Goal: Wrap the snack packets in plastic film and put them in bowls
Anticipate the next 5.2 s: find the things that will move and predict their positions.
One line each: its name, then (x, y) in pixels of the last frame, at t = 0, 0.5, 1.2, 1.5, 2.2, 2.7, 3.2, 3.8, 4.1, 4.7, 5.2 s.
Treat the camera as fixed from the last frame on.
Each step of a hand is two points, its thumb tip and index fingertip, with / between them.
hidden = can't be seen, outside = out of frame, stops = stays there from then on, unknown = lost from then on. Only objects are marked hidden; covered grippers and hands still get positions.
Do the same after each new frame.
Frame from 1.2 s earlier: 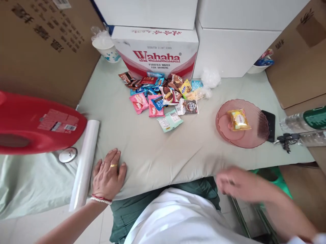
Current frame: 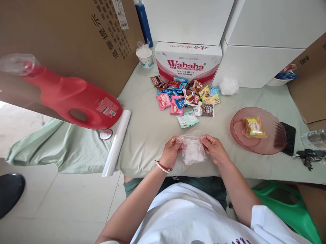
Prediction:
clear plastic film sheet: (193, 150) (191, 148) (187, 147) (182, 145) (181, 142) (183, 134) (181, 140) (189, 147) (191, 148) (194, 144) (188, 145)
left hand: (185, 140)/(182, 142) (188, 142)/(186, 147) (176, 148)/(170, 148) (166, 141)/(161, 140) (162, 151)/(158, 144) (161, 152)/(173, 134) (161, 135)/(166, 135) (166, 158)/(167, 147) (155, 153)/(161, 143) (174, 139)/(174, 130) (176, 146)/(174, 133)
right hand: (199, 137)/(200, 143) (196, 142)/(195, 146) (201, 131)/(200, 134) (198, 124)/(202, 127) (198, 134)/(198, 133) (196, 125)/(192, 118) (200, 145)/(196, 145) (215, 152)/(212, 151) (174, 163)/(168, 154) (174, 164)/(168, 158) (203, 115)/(204, 107)

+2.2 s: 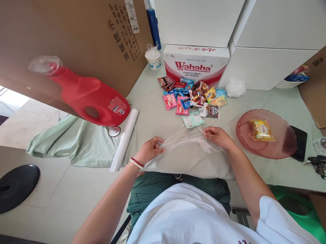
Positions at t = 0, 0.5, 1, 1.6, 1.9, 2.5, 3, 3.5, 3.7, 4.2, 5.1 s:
clear plastic film sheet: (186, 141) (189, 133) (187, 138) (195, 146) (197, 147) (200, 143) (195, 144) (188, 149) stops
white and brown snack packet: (197, 98) (197, 98) (197, 98) (197, 98) (197, 98) (197, 98) (197, 98) (196, 116) (188, 142) (188, 142) (190, 144)
left hand: (167, 150)/(163, 143) (166, 150)/(178, 133) (166, 133)/(172, 134) (170, 156)/(172, 146) (161, 151)/(167, 141) (179, 139)/(179, 130) (181, 146)/(179, 132) (180, 144)/(178, 132) (176, 143)/(178, 132) (164, 146)/(162, 135) (172, 138)/(171, 140)
right hand: (203, 134)/(203, 133) (202, 125)/(198, 118) (205, 146)/(201, 145) (221, 153)/(217, 152) (179, 162)/(173, 153) (178, 163)/(173, 156) (209, 116)/(210, 108) (204, 113)/(201, 112) (194, 141)/(193, 139) (190, 149)/(185, 137) (210, 144)/(208, 144)

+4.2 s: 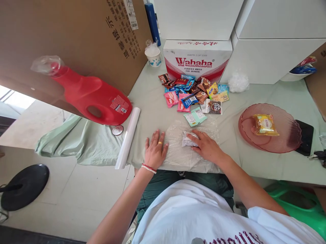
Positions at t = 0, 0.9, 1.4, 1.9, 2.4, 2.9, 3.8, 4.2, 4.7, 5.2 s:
clear plastic film sheet: (190, 148) (191, 143) (192, 140) (191, 141) (191, 141) (185, 141) (187, 144) (195, 142) (188, 139) (190, 134)
left hand: (167, 144)/(164, 132) (174, 136)/(174, 137) (177, 135)/(173, 127) (181, 136)/(175, 127) (183, 132)/(178, 134) (181, 131)/(178, 133) (178, 141)/(177, 139) (192, 148)/(199, 144) (192, 152)/(196, 149) (167, 151)/(171, 150)
right hand: (193, 146)/(187, 134) (213, 140)/(210, 140) (190, 128)/(189, 125) (191, 132)/(186, 124) (187, 125)/(186, 126) (192, 133)/(188, 133) (193, 147)/(184, 146) (207, 149)/(200, 142) (194, 135)/(194, 137) (191, 138)/(189, 128)

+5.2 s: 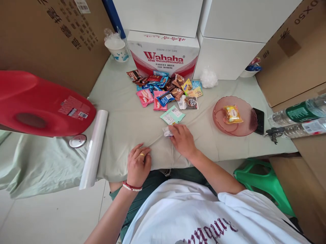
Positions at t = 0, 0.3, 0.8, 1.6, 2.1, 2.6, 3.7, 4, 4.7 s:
clear plastic film sheet: (168, 131) (238, 110) (224, 119) (223, 93) hidden hidden (224, 93) stops
white and brown snack packet: (168, 131) (238, 110) (224, 119) (222, 92) hidden hidden (224, 93) stops
white and blue paper bowl: (118, 49) (118, 49) (118, 49) (118, 49) (115, 43) (110, 54) (166, 133) (170, 137) (173, 132)
wad of crumpled plastic film: (114, 41) (114, 41) (114, 41) (114, 41) (113, 36) (103, 47) (162, 137) (169, 140) (212, 64)
left hand: (147, 154)/(151, 152) (149, 150)/(152, 149) (149, 151)/(152, 149) (122, 121)/(125, 120) (123, 56)/(115, 44) (110, 61)/(111, 63) (159, 147)/(152, 133) (160, 149)/(162, 138) (166, 149)/(174, 144)
right hand: (171, 136)/(168, 126) (238, 109)/(243, 104) (225, 118)/(230, 117) (205, 112)/(202, 102) unknown

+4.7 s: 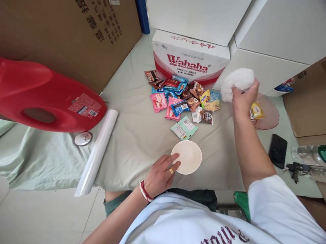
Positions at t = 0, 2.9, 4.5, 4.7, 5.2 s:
white and blue paper bowl: (186, 157) (325, 68) stops
wad of crumpled plastic film: (239, 80) (231, 89) stops
left hand: (173, 168)/(182, 165) (157, 168)/(162, 163) (179, 167)/(175, 158) (164, 159)/(167, 160) (152, 154)/(154, 159)

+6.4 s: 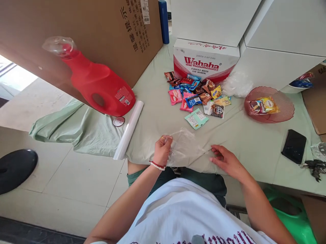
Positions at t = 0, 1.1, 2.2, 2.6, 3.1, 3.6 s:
clear plastic film sheet: (184, 148) (193, 146) (196, 146) stops
brown snack packet: (205, 98) (205, 98) (205, 97) (226, 95) (193, 139) (205, 139)
left hand: (173, 136)/(171, 140) (183, 136)/(183, 128) (181, 141)/(183, 130) (185, 144)/(183, 130) (185, 149)/(183, 132) (184, 150)/(181, 132)
right hand: (211, 155)/(210, 146) (207, 134)/(205, 138) (208, 106)/(207, 97) (225, 99)/(223, 100) (200, 144)/(192, 132) (207, 145)/(203, 133)

